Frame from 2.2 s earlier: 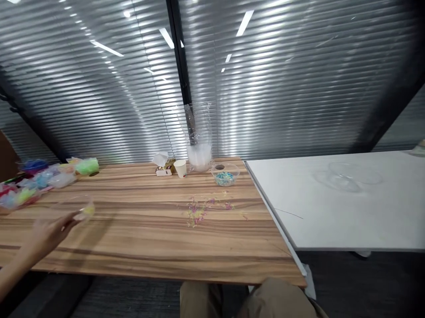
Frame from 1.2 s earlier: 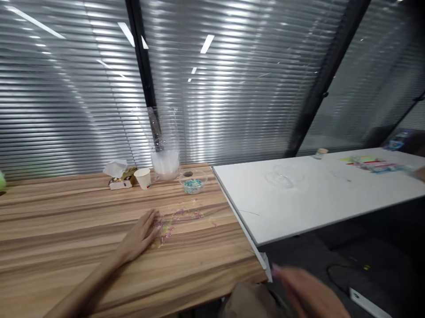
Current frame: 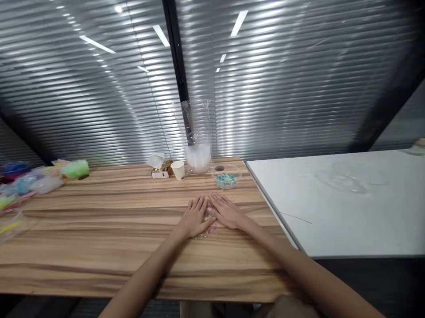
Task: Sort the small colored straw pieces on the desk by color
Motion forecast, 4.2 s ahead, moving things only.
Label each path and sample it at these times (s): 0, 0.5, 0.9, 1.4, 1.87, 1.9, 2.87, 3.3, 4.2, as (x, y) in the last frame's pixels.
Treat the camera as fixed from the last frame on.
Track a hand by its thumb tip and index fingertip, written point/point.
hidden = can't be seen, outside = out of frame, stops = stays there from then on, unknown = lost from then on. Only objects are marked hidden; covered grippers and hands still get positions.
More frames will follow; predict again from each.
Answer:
left hand: (215, 219)/(210, 199) (219, 223)/(218, 204) (220, 222)/(220, 207) (212, 213)/(216, 201) (206, 209)/(207, 198) (206, 209)/(207, 198) (205, 209)/(207, 200) (206, 209)/(207, 201) (201, 206)/(205, 198)
right hand: (209, 210)/(208, 197) (207, 209)/(203, 198) (210, 209)/(205, 200) (211, 208)/(206, 197) (212, 206)/(206, 199) (212, 206)/(206, 199) (212, 206)/(206, 201) (212, 205)/(206, 201) (218, 202)/(211, 200)

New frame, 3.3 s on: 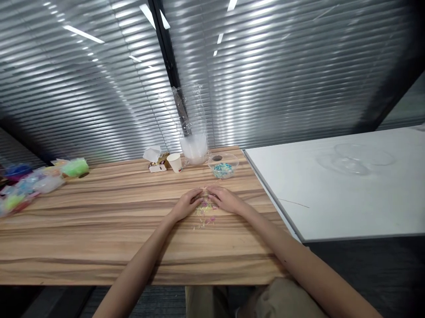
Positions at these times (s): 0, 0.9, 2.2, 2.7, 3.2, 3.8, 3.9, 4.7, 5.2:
left hand: (203, 199)/(205, 191) (199, 196)/(202, 188) (199, 196)/(200, 191) (195, 197)/(196, 194) (193, 201)/(196, 201) (193, 202)/(196, 203) (194, 202)/(196, 203) (191, 209)/(193, 208) (191, 203)/(195, 203)
right hand: (209, 195)/(204, 191) (216, 192)/(208, 190) (214, 192)/(209, 192) (213, 193)/(208, 194) (207, 196)/(203, 198) (196, 205)/(195, 205) stops

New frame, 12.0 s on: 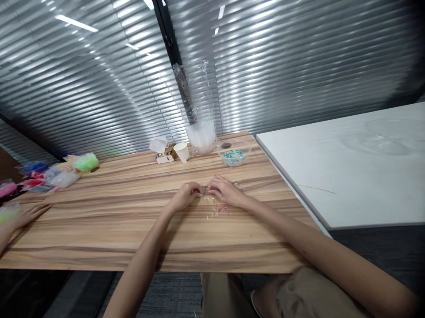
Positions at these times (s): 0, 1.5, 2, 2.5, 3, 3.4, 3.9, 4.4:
left hand: (200, 194)/(203, 195) (199, 199)/(203, 199) (199, 201)/(202, 203) (201, 200)/(207, 202) (207, 210)/(206, 204) (206, 206)/(208, 205) (203, 203)/(206, 206) (192, 205)/(195, 207)
right hand: (210, 191)/(209, 193) (210, 201)/(206, 202) (211, 200)/(206, 200) (212, 199)/(207, 201) (213, 197)/(210, 200) stops

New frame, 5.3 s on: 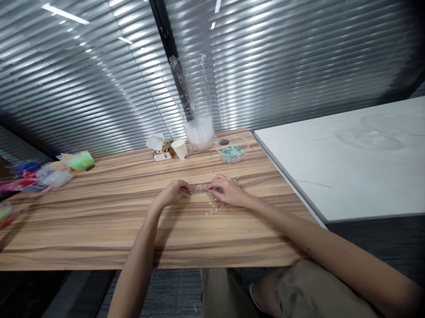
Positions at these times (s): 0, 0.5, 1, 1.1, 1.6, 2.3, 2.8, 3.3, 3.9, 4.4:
left hand: (185, 195)/(190, 193) (185, 186)/(190, 188) (188, 182)/(191, 183) (190, 183)/(192, 185) (195, 189)/(196, 191) (192, 201)/(194, 204) (193, 199)/(195, 200) (194, 199)/(195, 200) (209, 193)/(209, 194) (210, 194)/(211, 194)
right hand: (211, 191)/(207, 192) (211, 190)/(207, 192) (211, 191)/(207, 192) (211, 190)/(207, 192) (211, 191)/(207, 192) (211, 191)/(207, 192) (212, 190)/(207, 191) (212, 190)/(207, 191) (216, 187)/(210, 189) (215, 200)/(214, 196)

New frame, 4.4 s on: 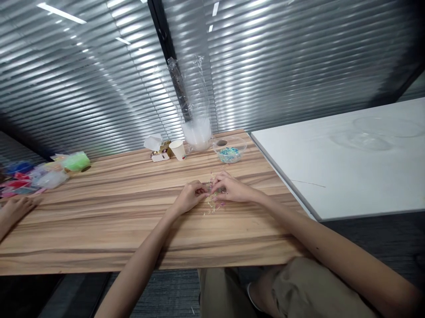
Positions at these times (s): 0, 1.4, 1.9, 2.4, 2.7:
left hand: (207, 194)/(209, 194) (213, 198)/(217, 199) (212, 197)/(215, 200) (200, 188)/(202, 190) (197, 187)/(197, 189)
right hand: (213, 200)/(211, 196) (218, 200)/(217, 203) (218, 198)/(217, 201) (215, 193)/(215, 194) (210, 195)/(209, 196)

